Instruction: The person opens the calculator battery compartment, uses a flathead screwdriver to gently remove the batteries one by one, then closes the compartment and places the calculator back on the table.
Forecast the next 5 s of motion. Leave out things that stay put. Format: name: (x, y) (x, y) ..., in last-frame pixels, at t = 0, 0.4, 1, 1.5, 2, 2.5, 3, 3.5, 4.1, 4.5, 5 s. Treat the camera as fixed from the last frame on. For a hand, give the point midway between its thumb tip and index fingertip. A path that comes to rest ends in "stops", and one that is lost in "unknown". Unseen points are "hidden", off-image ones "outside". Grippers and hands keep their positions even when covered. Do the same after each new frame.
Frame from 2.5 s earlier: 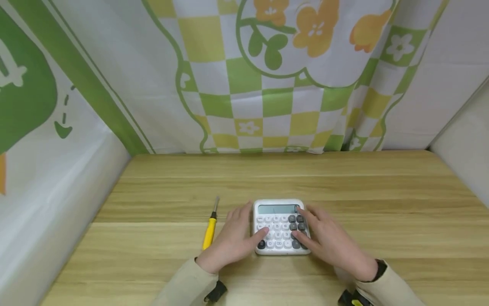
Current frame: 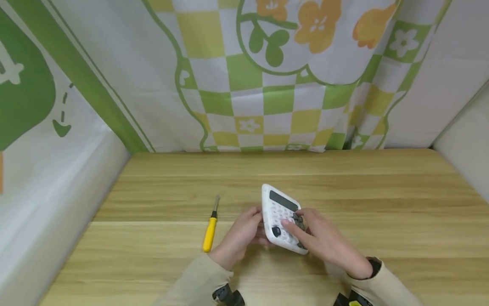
left hand: (261, 211) (269, 213) (276, 213) (277, 214) (275, 217) (270, 216) (267, 219) (261, 217) (255, 214) (255, 220) (255, 223)
right hand: (282, 216) (281, 213) (282, 204) (289, 203) (291, 203) (291, 204) (293, 208) (293, 211) (292, 213) (289, 219) (290, 221)

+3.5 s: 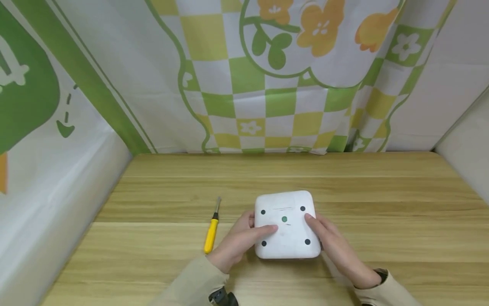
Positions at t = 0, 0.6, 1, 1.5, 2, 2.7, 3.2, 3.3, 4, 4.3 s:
left hand: (263, 219) (257, 215) (257, 222) (256, 225) (255, 225) (257, 229) (258, 229) (258, 229) (257, 225) (257, 220)
right hand: (295, 213) (293, 215) (291, 221) (291, 223) (291, 224) (291, 222) (290, 224) (290, 224) (290, 224) (289, 219)

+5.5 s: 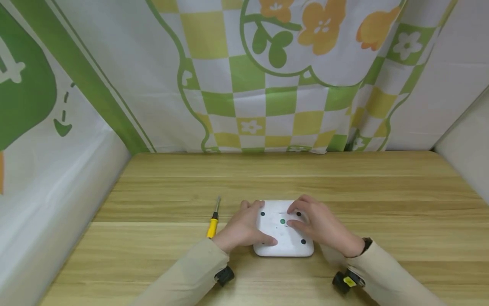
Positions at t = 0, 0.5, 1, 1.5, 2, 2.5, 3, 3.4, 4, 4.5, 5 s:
right hand: (280, 217) (278, 213) (277, 210) (275, 210) (275, 211) (276, 212) (273, 205) (272, 204) (272, 208) stops

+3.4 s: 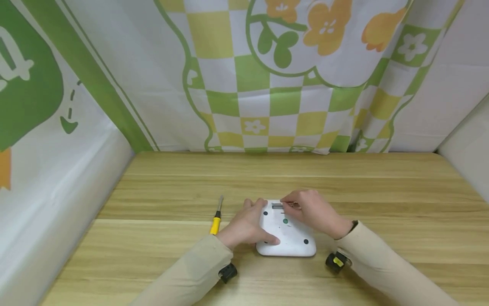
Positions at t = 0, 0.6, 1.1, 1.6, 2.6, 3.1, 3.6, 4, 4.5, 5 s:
white battery cover: (280, 202) (280, 207) (281, 209) (282, 209) (312, 207) (325, 209) (334, 210) (340, 211) (344, 213) (345, 215)
right hand: (275, 204) (275, 207) (275, 209) (277, 211) (306, 209) (318, 211) (328, 212) (334, 213) (337, 214) (337, 217)

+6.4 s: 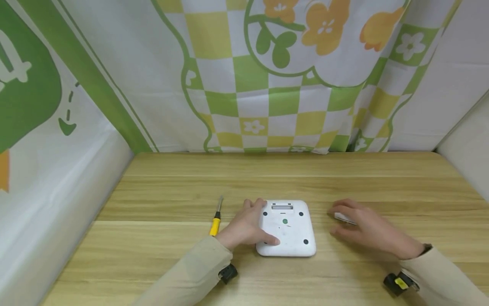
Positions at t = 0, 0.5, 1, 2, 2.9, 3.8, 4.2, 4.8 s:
left hand: (265, 220) (265, 220) (265, 219) (265, 219) (261, 221) (224, 209) (215, 214) (212, 221)
right hand: (321, 219) (308, 222) (296, 223) (289, 227) stops

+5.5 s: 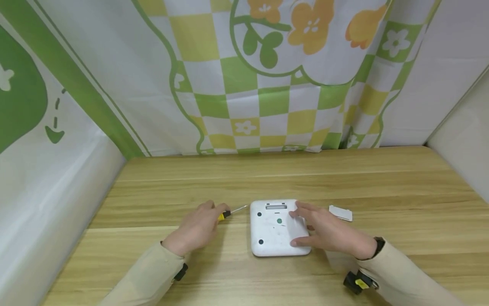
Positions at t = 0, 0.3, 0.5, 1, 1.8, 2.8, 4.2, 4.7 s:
yellow-handled screwdriver: (221, 217) (225, 214) (231, 211) (241, 205) (245, 200) (252, 196) (240, 203) (234, 202)
left hand: (216, 216) (221, 212) (225, 209) (232, 203) (235, 201) (245, 199) (234, 209) (228, 206)

